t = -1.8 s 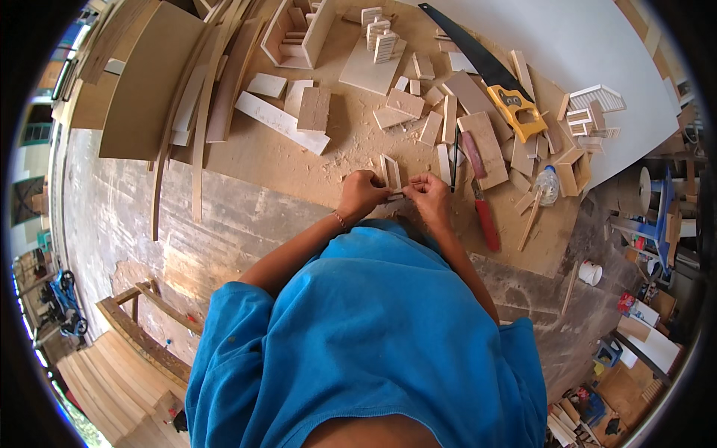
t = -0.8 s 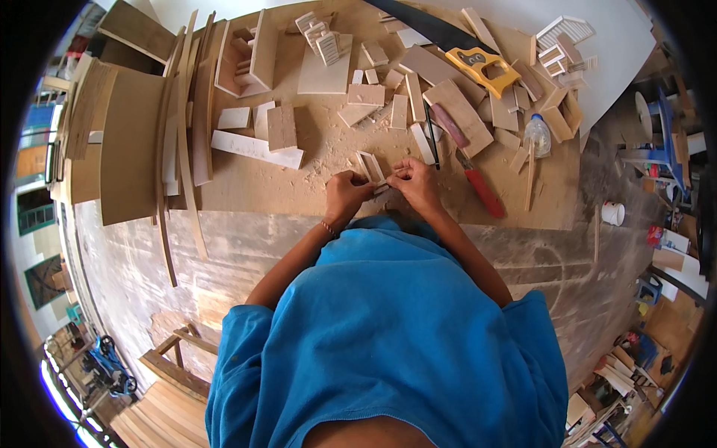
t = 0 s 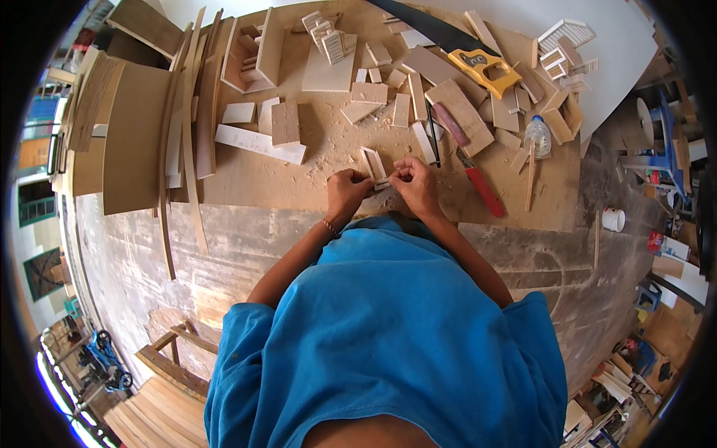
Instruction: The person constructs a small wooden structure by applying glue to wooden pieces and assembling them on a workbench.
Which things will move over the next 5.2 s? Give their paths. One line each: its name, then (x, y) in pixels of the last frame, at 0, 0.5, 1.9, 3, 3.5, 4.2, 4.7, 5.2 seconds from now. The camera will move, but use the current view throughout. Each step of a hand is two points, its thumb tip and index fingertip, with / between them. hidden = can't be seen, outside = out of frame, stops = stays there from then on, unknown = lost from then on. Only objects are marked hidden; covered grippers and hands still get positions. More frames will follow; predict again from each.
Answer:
red utility knife: (482, 186) (482, 186) (497, 226) (490, 223) (490, 224) (491, 225) (491, 228) (486, 230)
tiny wooden strip: (382, 180) (397, 190) hidden hidden hidden hidden hidden hidden
left hand: (371, 180)/(367, 182) (383, 178)/(379, 175) (474, 212)/(477, 206) stops
right hand: (392, 178)/(397, 166) (409, 187)/(418, 169) (494, 237)/(499, 234) (487, 233)/(497, 233) (487, 233)/(496, 233) (487, 234)/(498, 232) (487, 236)/(498, 232) (482, 239)/(491, 233)

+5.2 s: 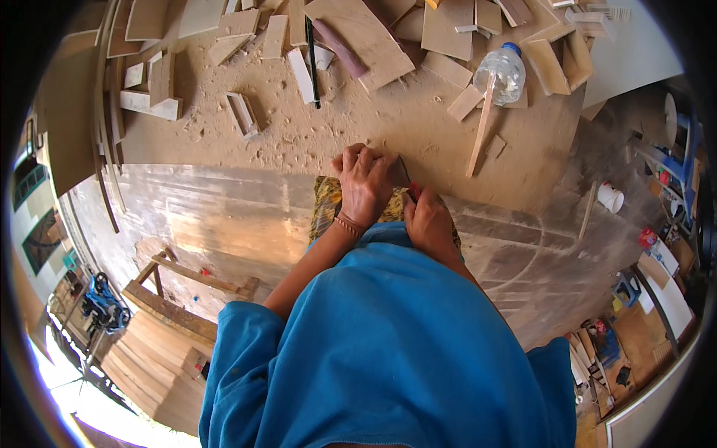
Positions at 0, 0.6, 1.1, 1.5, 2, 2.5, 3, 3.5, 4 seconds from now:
red utility knife: (413, 188) (407, 182) (410, 183) (412, 184) (411, 182) (412, 176) (424, 175) (425, 177) (435, 193)
tiny wooden strip: hidden hidden hidden hidden hidden hidden (380, 158) (364, 159) hidden
left hand: (384, 169)/(392, 157) (382, 166)/(392, 156) (378, 165)/(388, 153) (384, 166)/(391, 156) (383, 163)/(390, 155) (385, 158)/(390, 151) (380, 157)/(381, 155) (366, 158)/(362, 155) (390, 164)/(388, 157)
right hand: (403, 199)/(421, 193) (397, 195)/(418, 189) (398, 195)/(417, 191) (400, 194)/(421, 194) (401, 192)/(418, 192) (405, 189)/(418, 190) (415, 186)/(425, 186) (419, 189)/(431, 186) (437, 203)/(435, 212)

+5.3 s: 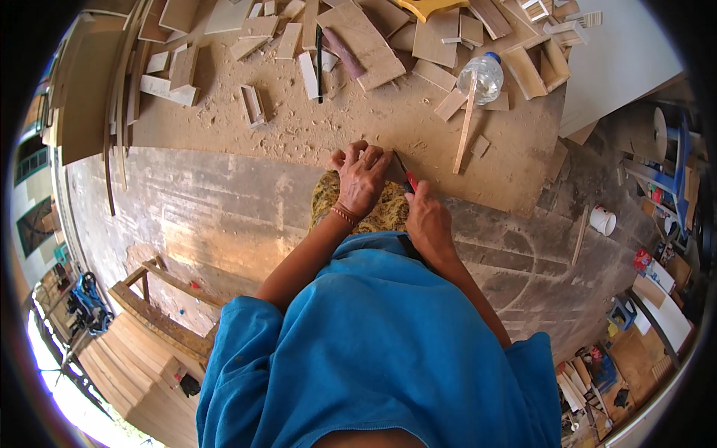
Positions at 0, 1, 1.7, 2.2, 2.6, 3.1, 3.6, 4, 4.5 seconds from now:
red utility knife: (410, 179) (408, 181) (405, 178) (405, 178) (413, 174) (403, 126) (406, 142) stops
tiny wooden strip: hidden hidden hidden hidden hidden (371, 152) (368, 159) (332, 159) (300, 115)
left hand: (383, 169)/(391, 153) (381, 163)/(387, 155) (381, 161)/(389, 151) (378, 160)/(387, 152) (383, 156)/(387, 151) (372, 154)/(369, 150) (363, 162)/(363, 157) (321, 156)/(336, 159) (247, 144)/(248, 138)
right hand: (407, 196)/(419, 196) (402, 198)/(416, 195) (408, 194)/(414, 192) (400, 196)/(414, 194) (404, 191)/(420, 193) (403, 145)/(419, 130) (380, 159)/(376, 150) (342, 156)/(341, 148) (301, 112)/(306, 113)

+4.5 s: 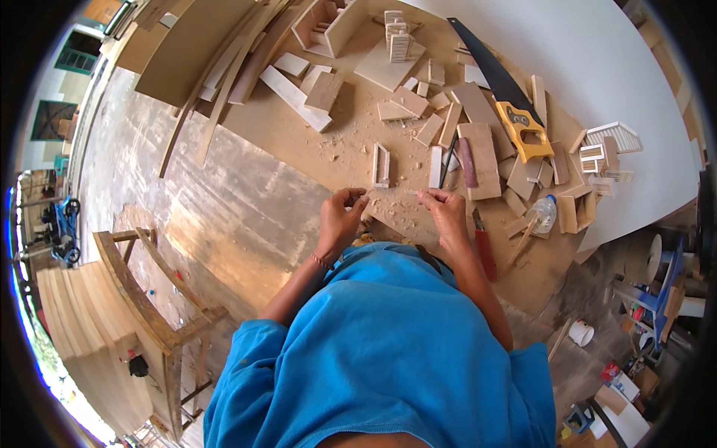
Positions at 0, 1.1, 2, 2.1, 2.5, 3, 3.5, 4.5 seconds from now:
tiny wooden strip: (414, 194) (386, 190) (387, 189) (387, 189) (385, 189) (386, 188) (386, 187) (407, 181)
left hand: (364, 196)/(361, 191) (376, 186)/(373, 187) (380, 188)/(371, 186) (380, 188)/(371, 186) (379, 187)/(372, 185) (375, 183)/(373, 186) (374, 181)/(373, 182) (364, 144)/(365, 150)
right hand: (419, 192)/(418, 194) (394, 189)/(399, 194) (396, 189)/(400, 192) (396, 189)/(400, 192) (398, 187)/(399, 193) (397, 189)/(400, 191) (397, 189)/(398, 193) (419, 171)/(417, 163)

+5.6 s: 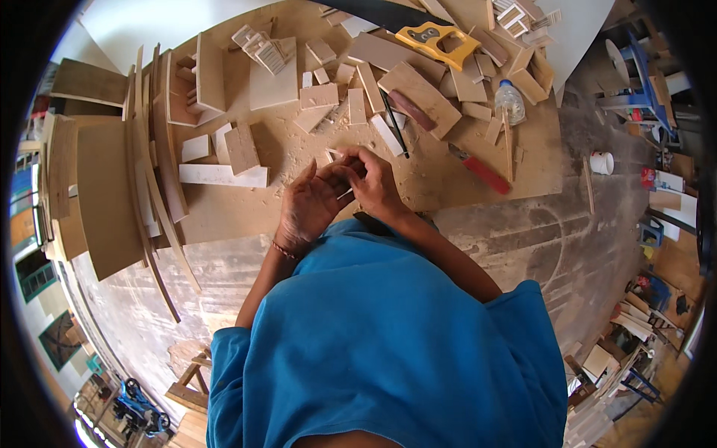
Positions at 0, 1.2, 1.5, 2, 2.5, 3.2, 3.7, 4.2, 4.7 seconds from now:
tiny wooden strip: hidden hidden hidden hidden hidden hidden (440, 172) (419, 175) (426, 180)
left hand: (313, 162)/(352, 158) (424, 189)/(447, 159) unknown
right hand: (336, 169)/(338, 153) (446, 160)/(436, 167) (433, 143)/(440, 166) (441, 160)/(424, 159) (423, 145)/(435, 171) (421, 151)/(419, 160) (435, 164)/(439, 161) (421, 172)/(423, 168) (428, 173)/(426, 177)

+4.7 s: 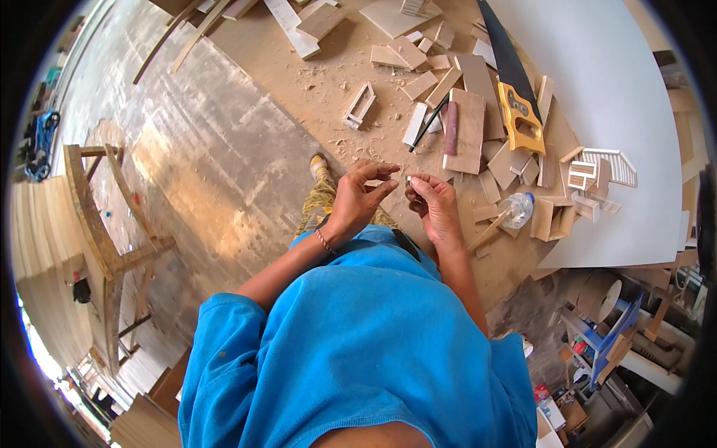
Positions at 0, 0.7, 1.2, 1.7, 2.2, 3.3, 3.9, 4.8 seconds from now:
tiny wooden strip: (407, 181) (417, 197) (389, 152) (363, 114) (362, 115) (364, 131) stops
left hand: (394, 184)/(395, 172) (402, 186)/(401, 179) (335, 139)/(333, 134) (355, 152)/(351, 147) (357, 153)/(353, 146) (350, 152)/(348, 148) (354, 158)/(354, 151) (355, 156)/(355, 151)
right hand: (414, 178)/(409, 180) (419, 188)/(419, 194) (391, 151)/(393, 147) (365, 112)/(363, 111) (365, 116)/(362, 112) (377, 128)/(377, 124) (370, 146)/(372, 131) (370, 140)/(371, 133)

